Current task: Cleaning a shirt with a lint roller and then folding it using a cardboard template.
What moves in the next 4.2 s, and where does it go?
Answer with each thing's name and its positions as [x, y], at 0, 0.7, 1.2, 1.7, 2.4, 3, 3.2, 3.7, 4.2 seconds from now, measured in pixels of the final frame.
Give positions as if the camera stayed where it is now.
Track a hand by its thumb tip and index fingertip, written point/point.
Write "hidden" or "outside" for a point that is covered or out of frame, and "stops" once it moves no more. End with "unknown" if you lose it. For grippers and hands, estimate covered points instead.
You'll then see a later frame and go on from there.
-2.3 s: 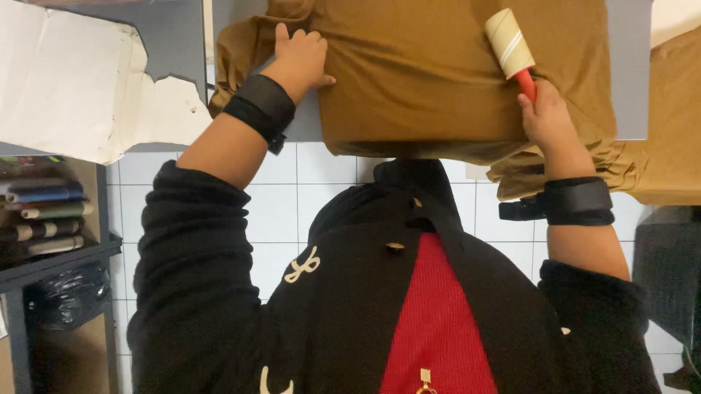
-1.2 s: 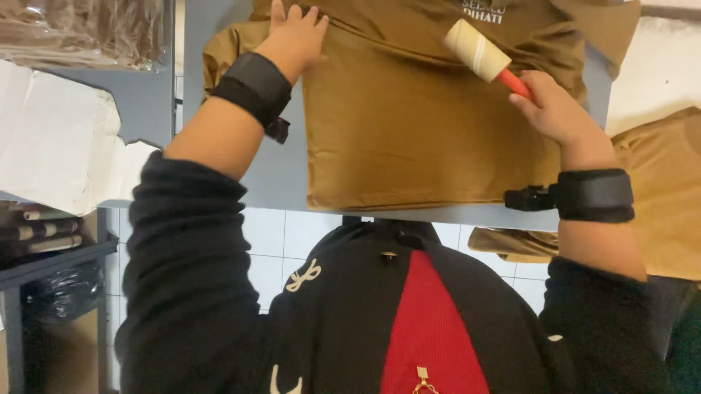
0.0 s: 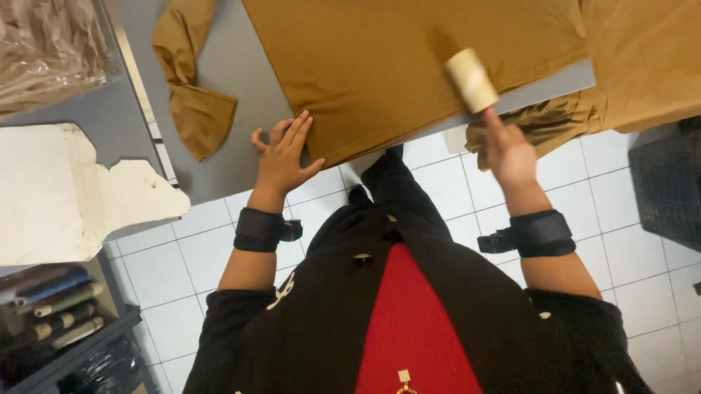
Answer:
lint roller with red handle: [476, 91] [490, 89] [499, 76] [521, 61] [419, 86] [389, 81] [347, 126] [369, 94] [433, 84]
left hand: [322, 162]/[309, 120] [323, 163]/[310, 120] [321, 163]/[310, 121] [320, 162]/[310, 118] [309, 146]/[295, 107] [305, 145]/[285, 107] [301, 148]/[283, 107] [303, 151]/[281, 108] [317, 150]/[306, 119]
right hand: [488, 136]/[489, 111] [502, 131]/[500, 111] [511, 123]/[509, 96] [507, 113]/[513, 87] [433, 128]/[428, 106] [411, 121]/[400, 101] [388, 149]/[367, 136] [399, 131]/[385, 111] [441, 130]/[439, 105]

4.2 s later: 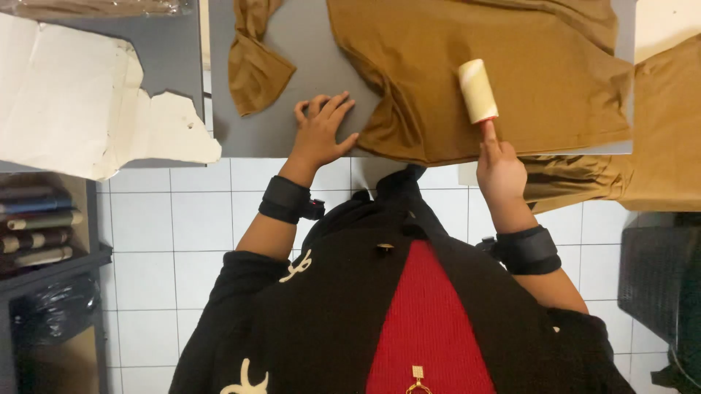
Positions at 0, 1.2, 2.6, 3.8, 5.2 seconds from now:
lint roller with red handle: [481, 103] [538, 104] [553, 107] stops
brown long-sleeved printed shirt: [487, 66] [467, 69] [443, 74] stops
left hand: [355, 136]/[353, 103] [356, 143]/[352, 124] [333, 151]/[322, 125] [432, 145]/[412, 117] [432, 150]/[413, 123]
right hand: [476, 149]/[481, 124] [512, 151]/[530, 127] [564, 137]/[582, 102] outside outside

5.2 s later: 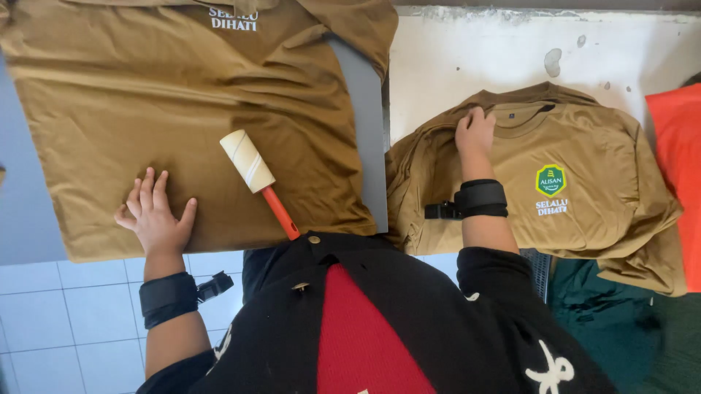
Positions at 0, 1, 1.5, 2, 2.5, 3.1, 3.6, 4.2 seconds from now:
lint roller with red handle: [260, 181] [260, 181] [260, 181] [260, 181] [260, 181] [260, 181] [290, 160] [128, 152]
brown long-sleeved printed shirt: [197, 115] [197, 115] [197, 115] [197, 115] [197, 115] [228, 106] [213, 93] [207, 86]
left hand: [195, 202]/[165, 174] [197, 203]/[168, 175] [204, 201]/[174, 175] [208, 203]/[179, 179] [214, 202]/[186, 177] [135, 195]/[131, 168] [114, 203]/[110, 170] [94, 170]/[70, 123]
right hand: [466, 119]/[470, 112] [457, 103]/[470, 119] [453, 105]/[471, 110] [467, 114]/[482, 87] [468, 128]/[456, 103] [363, 163]/[367, 150] [325, 186]/[334, 171] [213, 173]/[205, 150]

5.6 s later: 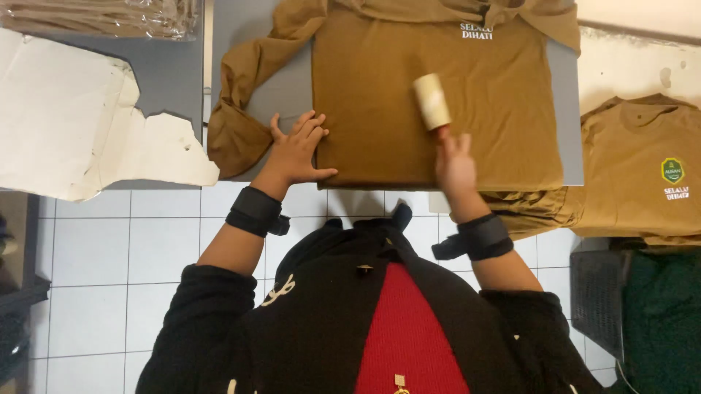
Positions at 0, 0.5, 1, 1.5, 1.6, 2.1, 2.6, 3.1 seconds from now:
lint roller with red handle: [436, 113] [539, 109] [512, 124] [462, 75] [521, 79] [644, 83] [658, 60] [676, 88]
left hand: [334, 171]/[322, 134] [331, 178]/[326, 134] [322, 149]/[321, 111] [321, 147]/[321, 112] [322, 146]/[323, 111] [328, 129]/[328, 94] [296, 146]/[294, 128] [379, 101]/[385, 83]
right hand: [442, 148]/[447, 133] [519, 141]/[534, 127] [498, 160]/[512, 150] [461, 120]/[468, 107] [503, 121]/[516, 107] [625, 111]/[635, 108] [654, 59]/[672, 47] [643, 61]/[699, 31]

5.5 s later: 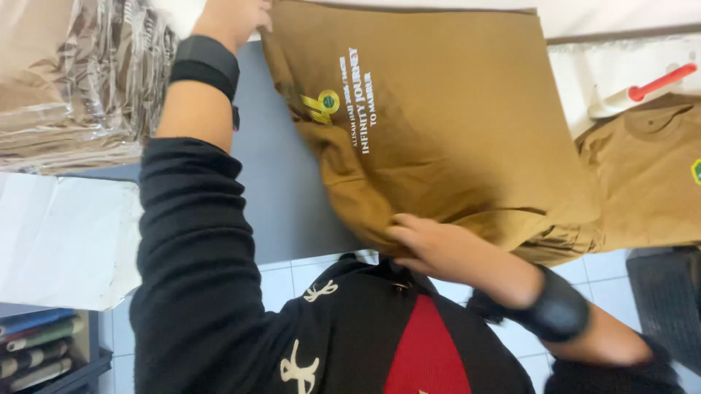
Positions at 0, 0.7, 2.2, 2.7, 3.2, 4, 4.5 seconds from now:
lint roller with red handle: [637, 93] [637, 93] [637, 93] [637, 93] [637, 93] [534, 92] [303, 155]
brown long-sleeved printed shirt: [438, 126] [419, 108] [387, 78] [393, 76] [408, 71] [383, 95] [383, 95]
left hand: [259, 27]/[266, 24] [294, 171]/[282, 159] [193, 85]/[189, 67] [220, 25]/[215, 29] [229, 53]/[205, 30] [245, 178]/[226, 147] [287, 175]/[257, 137]
right hand: [406, 263]/[393, 232] [505, 179]/[512, 147] [511, 20]/outside outside [578, 20]/outside [539, 131]/[552, 108] [344, 183]/[335, 174]

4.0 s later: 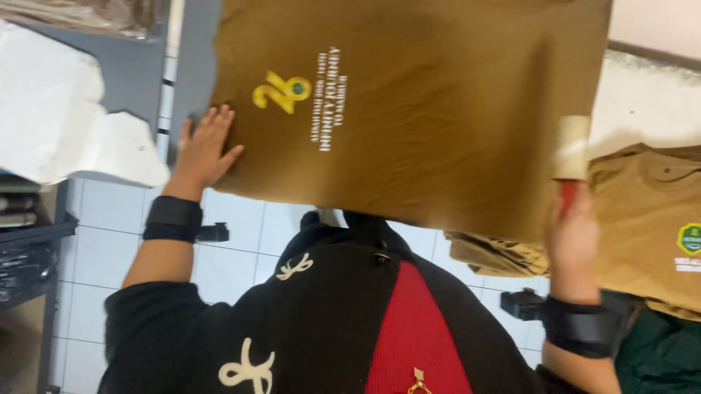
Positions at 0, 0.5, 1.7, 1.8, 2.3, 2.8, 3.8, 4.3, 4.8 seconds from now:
lint roller with red handle: [570, 162] [340, 151] [533, 146] [535, 155] [450, 133] [583, 178] [519, 62] [497, 33] [438, 140]
brown long-sleeved printed shirt: [405, 109] [405, 109] [405, 109] [405, 109] [405, 109] [405, 109] [428, 100] [396, 63] [378, 60]
left hand: [240, 149]/[228, 111] [284, 160]/[263, 111] [278, 156]/[257, 110] [275, 157]/[255, 110] [273, 154]/[251, 109] [284, 151]/[262, 106] [283, 47]/[271, 15] outside outside
right hand: [558, 200]/[583, 182] [336, 191]/[330, 179] [498, 175]/[503, 170] [503, 180]/[507, 179] [433, 175]/[436, 163] [554, 205]/[582, 203] [539, 74]/[542, 72] [513, 37]/[521, 33] [448, 149]/[462, 131]

